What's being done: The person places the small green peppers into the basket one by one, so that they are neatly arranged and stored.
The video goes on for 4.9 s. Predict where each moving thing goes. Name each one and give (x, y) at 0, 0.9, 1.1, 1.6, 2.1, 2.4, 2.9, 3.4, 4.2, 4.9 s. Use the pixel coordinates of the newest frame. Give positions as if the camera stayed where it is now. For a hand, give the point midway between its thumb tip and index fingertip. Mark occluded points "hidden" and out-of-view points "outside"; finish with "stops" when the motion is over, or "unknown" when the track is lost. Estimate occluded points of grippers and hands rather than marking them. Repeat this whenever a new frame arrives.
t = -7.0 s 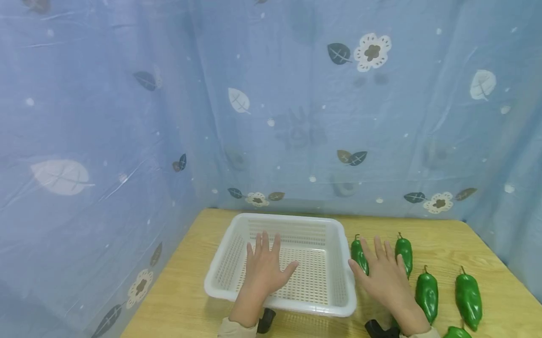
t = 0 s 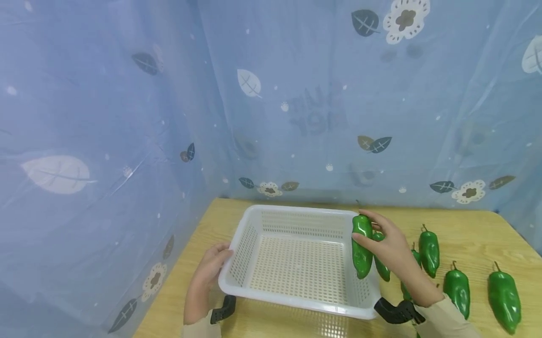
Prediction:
light green pepper: (362, 245) (320, 229) (312, 230) (292, 238) (273, 244) (267, 248) (261, 256) (258, 262) stops
right hand: (360, 222) (316, 210) (308, 212) (285, 220) (267, 228) (261, 233) (256, 242) (253, 247) (252, 252) (254, 248)

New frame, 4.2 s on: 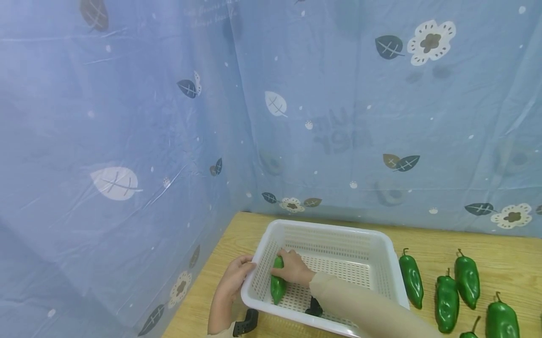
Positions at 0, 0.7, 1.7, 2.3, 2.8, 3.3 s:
right hand: (275, 265) (277, 261) (299, 241) (314, 230) (356, 229) (412, 233)

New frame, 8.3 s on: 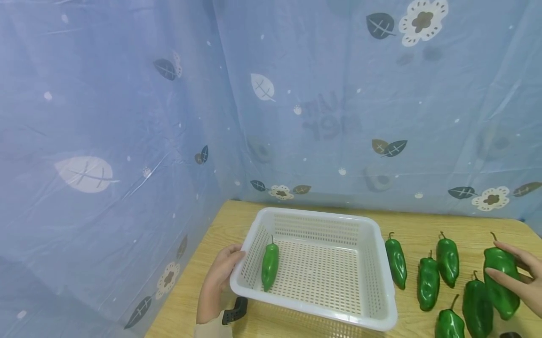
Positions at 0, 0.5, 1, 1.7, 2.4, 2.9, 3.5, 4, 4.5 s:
dark green pepper: (501, 281) (460, 266) (426, 259) (387, 249) (372, 240) (360, 235) (330, 236) (308, 236) (298, 235)
right hand: (497, 247) (452, 241) (418, 237) (378, 231) (365, 222) (354, 218) (324, 219) (300, 221) (291, 221)

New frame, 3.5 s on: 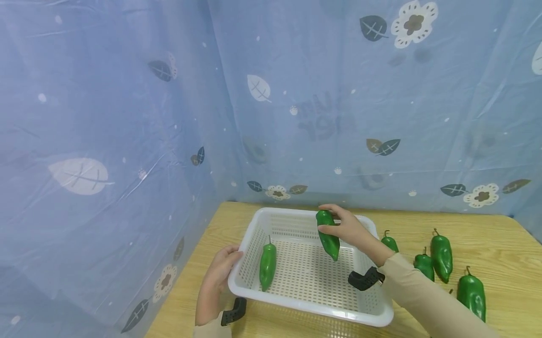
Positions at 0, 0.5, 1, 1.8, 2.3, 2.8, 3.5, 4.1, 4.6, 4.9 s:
dark green pepper: (328, 234) (305, 235) (296, 234) (287, 243) (285, 253) (284, 260) stops
right hand: (321, 218) (298, 220) (288, 221) (280, 230) (279, 241) (278, 248) (277, 252) (277, 253) (281, 245) (285, 237)

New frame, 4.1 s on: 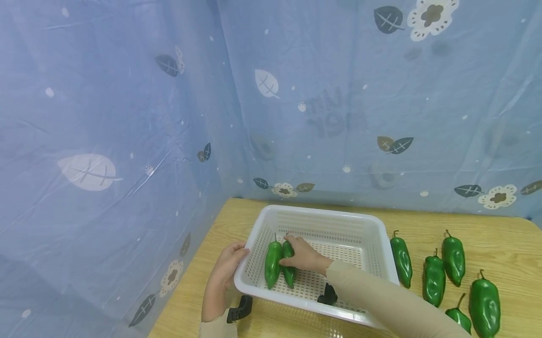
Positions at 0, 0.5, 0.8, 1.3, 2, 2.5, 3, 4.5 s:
right hand: (283, 252) (287, 244) (291, 236) (297, 220) (334, 206) (383, 205) (426, 213) (492, 277)

